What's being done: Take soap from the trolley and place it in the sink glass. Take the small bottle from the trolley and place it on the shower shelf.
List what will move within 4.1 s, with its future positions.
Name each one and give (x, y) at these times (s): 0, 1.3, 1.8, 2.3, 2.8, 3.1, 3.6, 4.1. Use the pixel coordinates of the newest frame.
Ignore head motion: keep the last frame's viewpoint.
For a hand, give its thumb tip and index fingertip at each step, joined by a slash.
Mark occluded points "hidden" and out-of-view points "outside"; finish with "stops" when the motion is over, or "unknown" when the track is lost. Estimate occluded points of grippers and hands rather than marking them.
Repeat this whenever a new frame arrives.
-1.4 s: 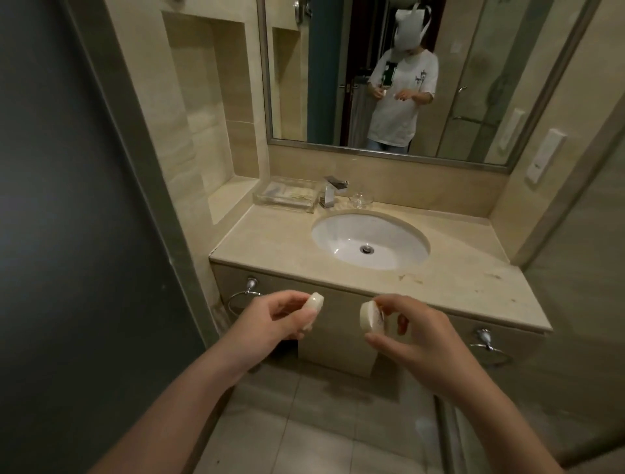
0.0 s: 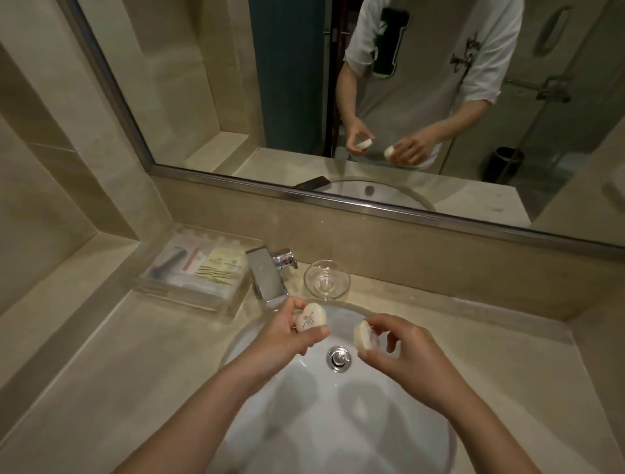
small white heart-shaped soap: (311, 318) (323, 283) (321, 282) (317, 281) stops
small white heart-shaped soap: (365, 336) (367, 280) (345, 278) (328, 280) (337, 283) stops
left hand: (328, 330)/(318, 314) (325, 287)/(319, 270) (324, 286)/(317, 268) (320, 285)/(313, 267) (319, 286)/(312, 269) (320, 285)/(313, 268) (328, 302)/(330, 295) (200, 402)/(209, 390)
right hand: (357, 353)/(358, 330) (360, 292)/(363, 273) (340, 289)/(339, 262) (324, 288)/(324, 263) (334, 290)/(334, 277) (328, 289)/(330, 263) (339, 291)/(338, 282) (247, 376)/(242, 366)

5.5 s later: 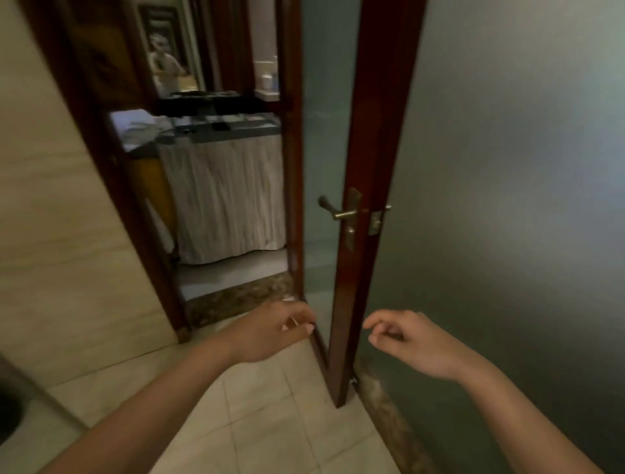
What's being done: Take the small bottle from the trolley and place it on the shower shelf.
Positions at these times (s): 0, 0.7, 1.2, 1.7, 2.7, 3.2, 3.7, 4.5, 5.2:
left hand: (314, 323)/(319, 319) (168, 178)/(172, 182) (182, 150)/(187, 154) (195, 125)/(200, 128) (199, 115)/(202, 117) (202, 113)/(203, 114) (206, 125)/(198, 132) (202, 133)/(198, 134) (201, 134)/(198, 133)
right hand: (367, 333)/(359, 328) (220, 188)/(211, 182) (219, 152)/(214, 154) (223, 128)/(219, 130) (215, 119)/(212, 117) (221, 121)/(219, 120) (223, 129)/(221, 126) (224, 129)/(225, 130) (224, 126)/(222, 123)

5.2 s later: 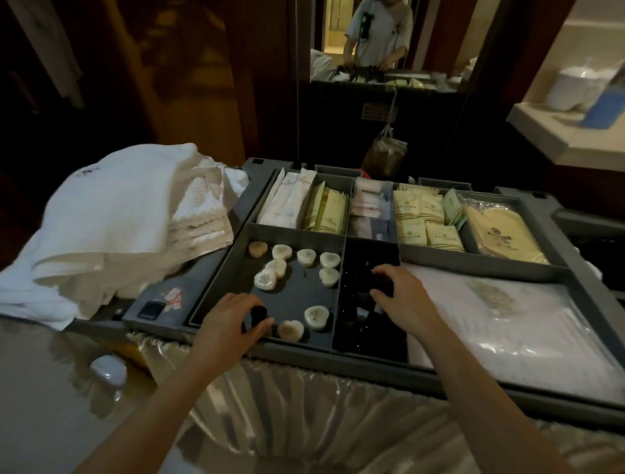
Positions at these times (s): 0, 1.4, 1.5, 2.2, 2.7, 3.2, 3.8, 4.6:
small dark bottle with beige label: (258, 316) (115, 262) (68, 271) outside hidden hidden hidden hidden
small dark bottle with white label: (383, 286) (190, 231) (153, 234) outside hidden hidden hidden hidden
left hand: (271, 322)/(263, 316) (140, 246)/(139, 239) (93, 253)/(92, 245) outside unknown
right hand: (371, 287)/(371, 267) (194, 218)/(187, 209) (157, 221)/(146, 211) outside unknown

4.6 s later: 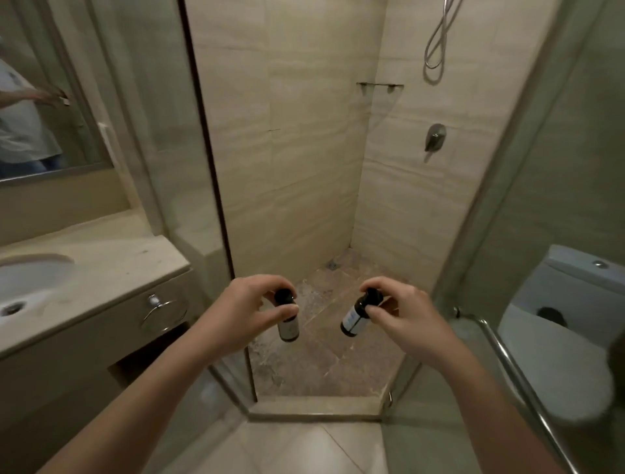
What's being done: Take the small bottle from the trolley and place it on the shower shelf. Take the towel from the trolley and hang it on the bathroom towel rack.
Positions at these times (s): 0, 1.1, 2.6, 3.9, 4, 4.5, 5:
small dark bottle with beige label: (286, 316) (351, 137) (383, 59) stops
small dark bottle with white label: (359, 313) (378, 143) (392, 64) (384, 68) stops
left hand: (298, 306)/(300, 298) (351, 149)/(351, 147) (379, 63)/(379, 63) (378, 67)/(380, 65) (378, 67)/(380, 65) (377, 64)/(378, 59) (364, 70)/(360, 70)
right hand: (364, 305)/(355, 292) (382, 150)/(379, 143) (391, 66)/(388, 64) (380, 67)/(384, 69) (379, 67)/(384, 69) (381, 62)/(381, 60) (363, 65)/(361, 65)

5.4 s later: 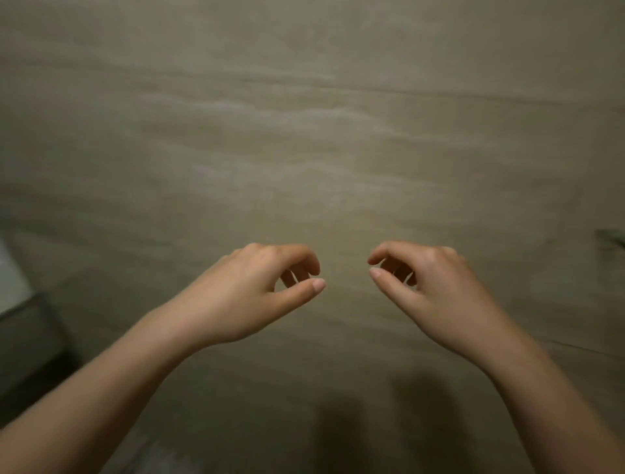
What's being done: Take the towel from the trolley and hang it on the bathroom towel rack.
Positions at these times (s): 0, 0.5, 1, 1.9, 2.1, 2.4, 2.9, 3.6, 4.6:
left hand: (328, 282)/(323, 273) outside outside unknown
right hand: (363, 267)/(366, 270) outside outside unknown

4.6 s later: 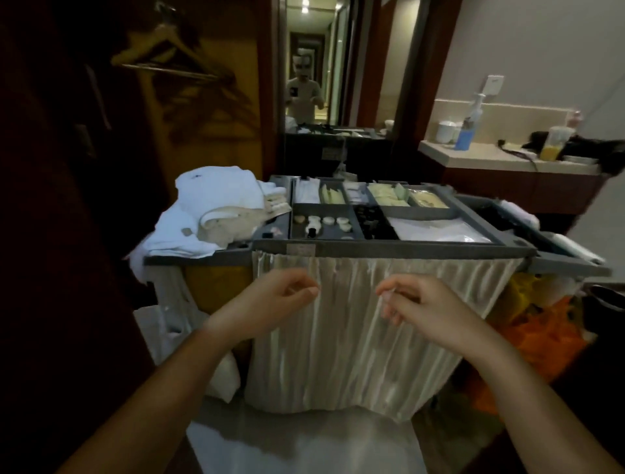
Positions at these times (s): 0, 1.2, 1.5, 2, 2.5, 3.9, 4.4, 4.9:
white towel with red flower logo: (220, 191) (220, 191) (220, 191) (229, 194) (235, 193) (243, 186) (266, 175) (284, 182)
left hand: (320, 290)/(328, 293) (227, 171)/(225, 169) (220, 177)/(215, 175) (221, 180)/(215, 176) (214, 189)/(190, 183) (216, 188)/(217, 192) (268, 145)/(270, 148) (259, 181)/(251, 183)
right hand: (380, 292)/(369, 293) (257, 170)/(254, 166) (249, 174)/(250, 173) (242, 180)/(242, 180) (263, 176)/(261, 177) (266, 188)/(260, 179) (270, 161)/(265, 151) (313, 171)/(314, 166)

